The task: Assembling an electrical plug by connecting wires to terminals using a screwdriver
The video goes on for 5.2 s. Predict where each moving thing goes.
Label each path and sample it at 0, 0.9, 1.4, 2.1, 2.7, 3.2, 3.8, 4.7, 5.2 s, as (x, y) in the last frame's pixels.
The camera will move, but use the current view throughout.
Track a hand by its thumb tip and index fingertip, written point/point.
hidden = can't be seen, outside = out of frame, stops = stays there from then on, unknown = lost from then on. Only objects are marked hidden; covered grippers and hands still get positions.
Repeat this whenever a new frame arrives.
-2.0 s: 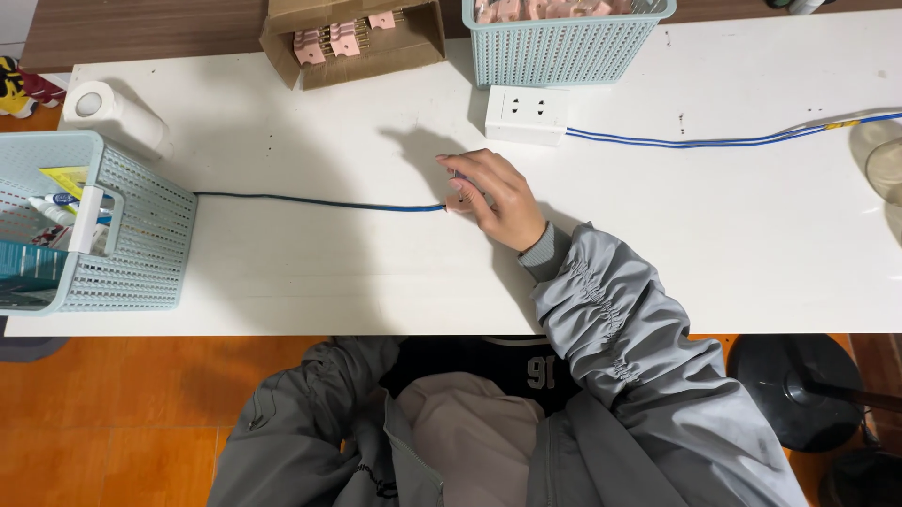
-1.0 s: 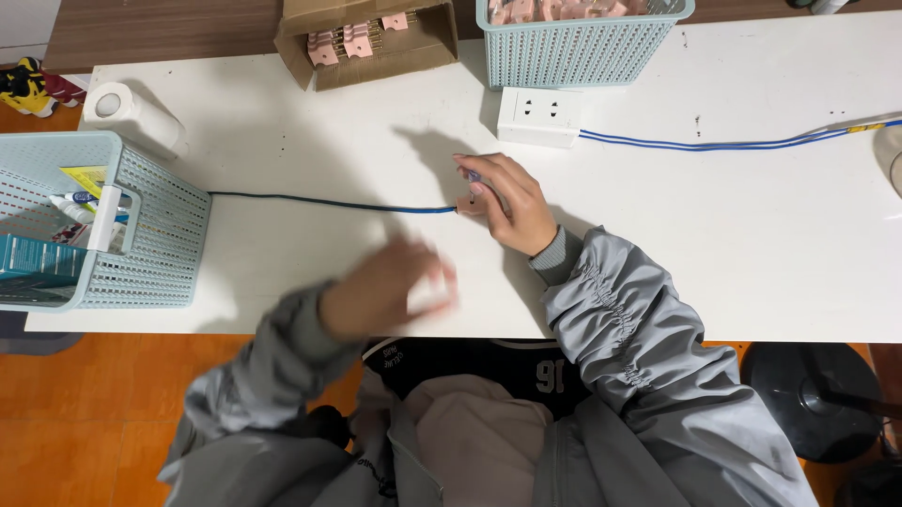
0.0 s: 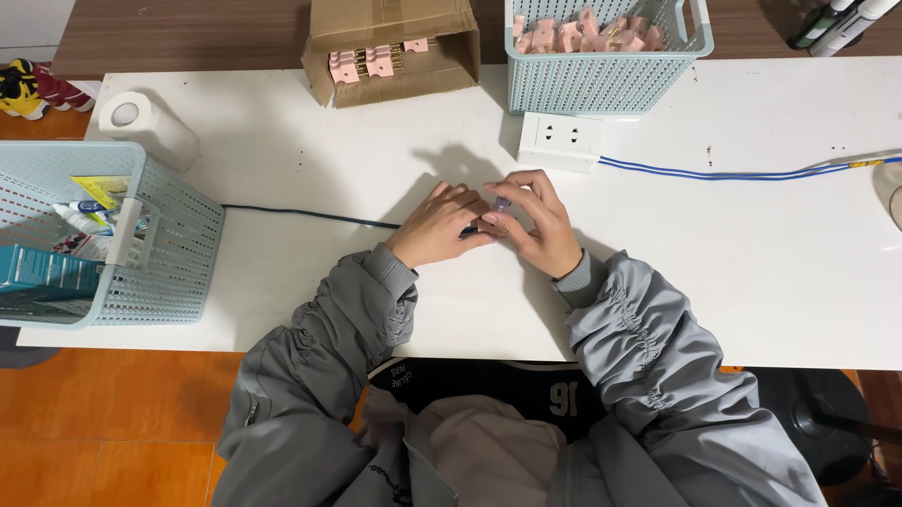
clear-handled tester screwdriver: (502, 207) (555, 170) (540, 225) (534, 229) (539, 207) (527, 227) (525, 224) (560, 203) (552, 169)
pink plug body with brass prongs: (489, 227) (496, 215) (476, 194) (450, 175) (478, 209) (492, 228) stops
pink plug cover: (489, 224) (493, 214) (476, 192) (449, 175) (476, 209) (491, 227) (489, 225) (522, 197) (521, 199)
dark blue cable: (345, 220) (345, 208) (332, 202) (320, 199) (333, 205) (343, 213) stops
left hand: (492, 242)/(488, 217) (494, 223)/(490, 211) (465, 177)/(476, 170) (442, 163)/(449, 150) (471, 191)/(482, 179) (487, 222)/(493, 206) (481, 239)/(490, 194) (494, 237)/(491, 222) (495, 237)/(491, 224)
right hand: (492, 212)/(492, 184) (554, 176)/(547, 145) (504, 224)/(504, 218) (501, 226)/(496, 218) (502, 212)/(505, 185) (491, 242)/(499, 217) (495, 240)/(496, 215) (529, 211)/(532, 185) (538, 179)/(543, 149)

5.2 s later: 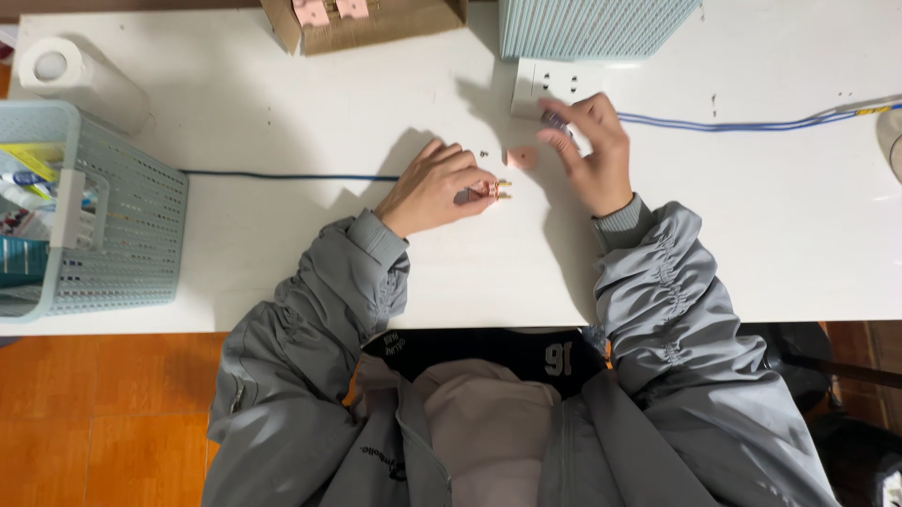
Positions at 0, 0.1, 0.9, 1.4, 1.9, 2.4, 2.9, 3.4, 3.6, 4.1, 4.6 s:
clear-handled tester screwdriver: (555, 123) (559, 116) (520, 156) (508, 158) (507, 163) (506, 164) (507, 162) (520, 151) (563, 122) (562, 146) (555, 149)
small pink cable clamp: hidden hidden (478, 184) hidden hidden hidden hidden hidden (478, 167) (456, 142) (455, 141)
left hand: (492, 200)/(487, 186) (492, 196)/(490, 185) (493, 198)/(485, 184) (497, 198)/(472, 188) (496, 197)/(473, 190) (494, 196)/(472, 191) (492, 195)/(481, 185) (497, 198)/(481, 184) (483, 182)/(482, 160) (456, 150)/(457, 137) (462, 159)/(462, 125)
right hand: (540, 134)/(546, 100) (547, 127)/(556, 96) (535, 151)/(523, 119) (506, 160)/(501, 135) (505, 167)/(496, 139) (499, 174)/(495, 143) (506, 168)/(501, 130) (524, 156)/(528, 114) (551, 130)/(551, 86) (523, 156)/(528, 135) (523, 156)/(533, 141)

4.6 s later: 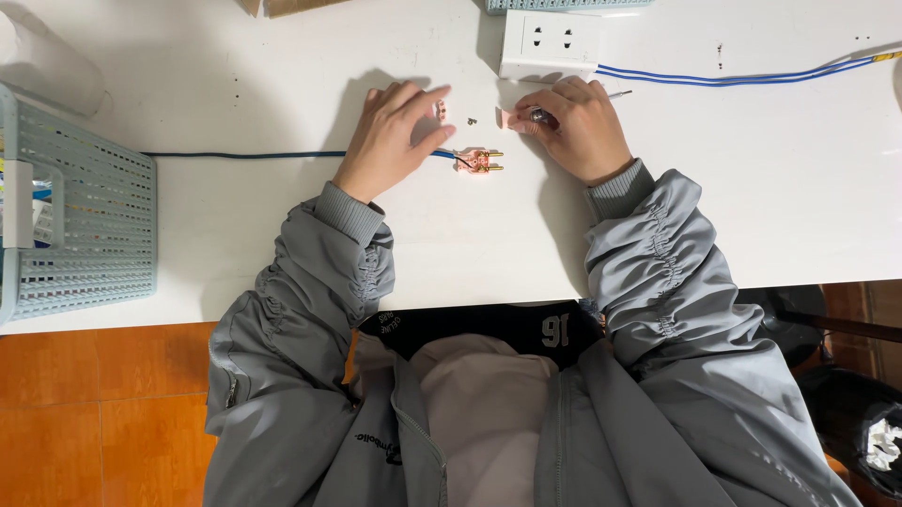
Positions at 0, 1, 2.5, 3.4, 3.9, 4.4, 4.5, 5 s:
clear-handled tester screwdriver: (550, 114) (546, 93) (496, 123) stops
left hand: (449, 130)/(448, 92) (471, 173)/(474, 162) (468, 170)/(463, 168) stops
right hand: (516, 123)/(525, 106) (549, 93)/(555, 61) (495, 122)/(480, 97) (485, 135)/(480, 104) (501, 124)/(486, 95) (487, 135)/(482, 104) (492, 130)/(484, 103) (502, 126)/(490, 85)

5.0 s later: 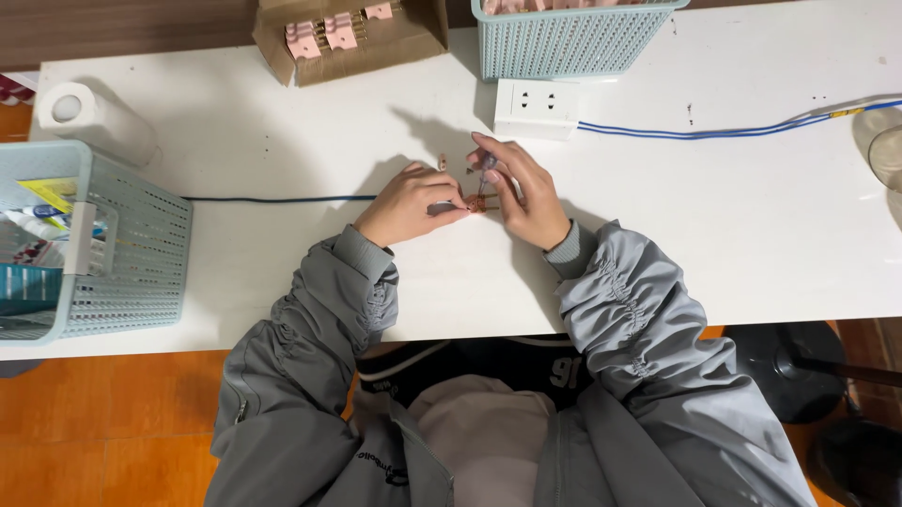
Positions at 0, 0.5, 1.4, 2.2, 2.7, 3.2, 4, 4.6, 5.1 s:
clear-handled tester screwdriver: (485, 170) (480, 174) (479, 179) (488, 176) (502, 169) (497, 174) (493, 187) (492, 185) (494, 179)
right hand: (489, 171)/(476, 137) (484, 175)/(468, 149) (478, 183)/(463, 163) (487, 177)/(480, 155) (504, 168)/(500, 139) (500, 173)/(492, 148) (502, 183)/(484, 174) (488, 186)/(480, 163) (489, 184)/(483, 155)

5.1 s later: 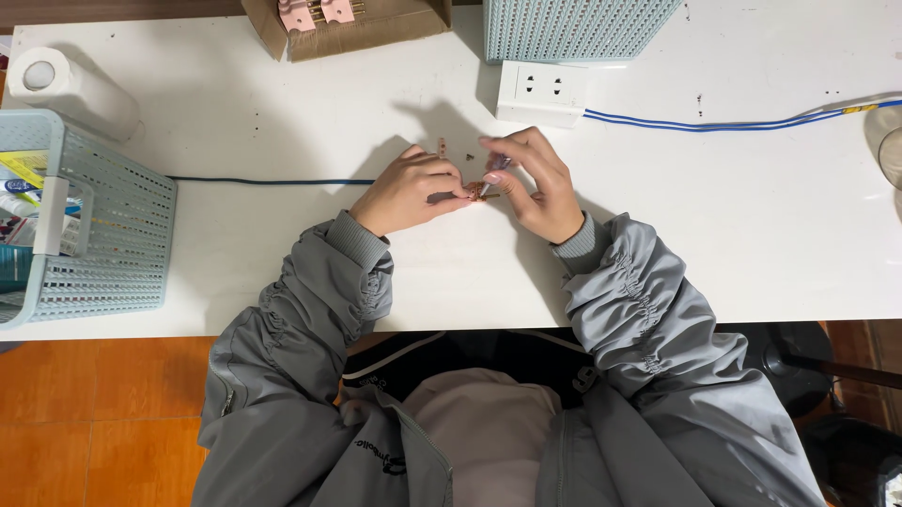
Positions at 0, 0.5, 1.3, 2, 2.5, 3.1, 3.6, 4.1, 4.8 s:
clear-handled tester screwdriver: (495, 169) (495, 170) (489, 171) (528, 141) (522, 187) (525, 183) (516, 184) (515, 179) (521, 176)
left hand: (467, 200)/(458, 200) (466, 199)/(456, 200) (466, 198)/(457, 199) (468, 209)/(468, 197) (467, 208)/(465, 188) (468, 202)/(463, 181) (470, 201)/(464, 181) (466, 183)/(468, 173) (466, 190)/(462, 179)
right hand: (489, 174)/(484, 142) (485, 176)/(479, 139) (484, 177)/(479, 147) (526, 149)/(525, 110) (476, 205)/(483, 190) (479, 201)/(482, 191) (481, 204)/(479, 184) (482, 203)/(488, 179) (483, 199)/(484, 168)

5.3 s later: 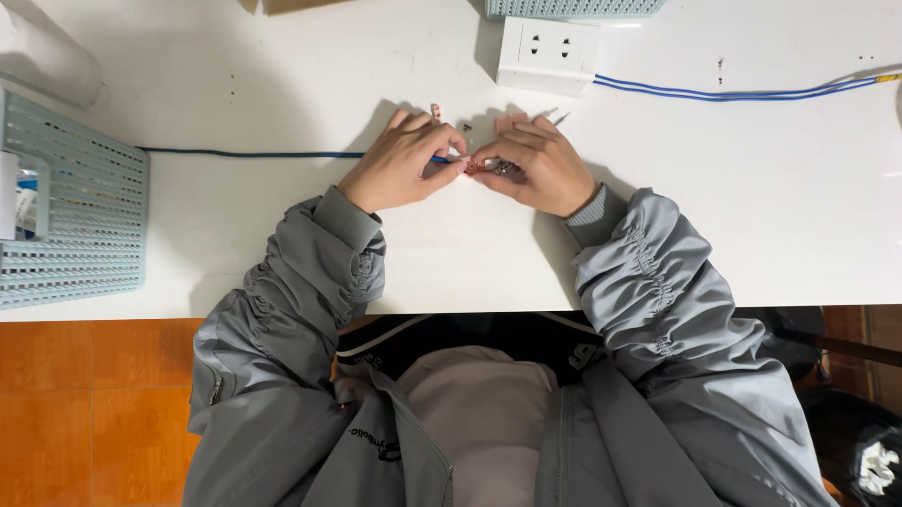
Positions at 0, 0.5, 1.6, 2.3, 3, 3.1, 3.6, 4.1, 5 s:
clear-handled tester screwdriver: (513, 162) (517, 161) (529, 103) (544, 104) (531, 113) (531, 111) (526, 115) (504, 128) (507, 134)
left hand: (463, 169)/(460, 153) (464, 163)/(451, 161) (446, 142)/(441, 129) (489, 169)/(484, 157) (494, 168)/(478, 154) stops
right hand: (471, 178)/(478, 164) (477, 181)/(487, 153) (515, 114)/(514, 83) (535, 111)/(546, 73) (539, 114)/(533, 72) (538, 112)/(534, 71) (537, 116)/(529, 74) (504, 130)/(499, 90) (498, 141)/(501, 109)

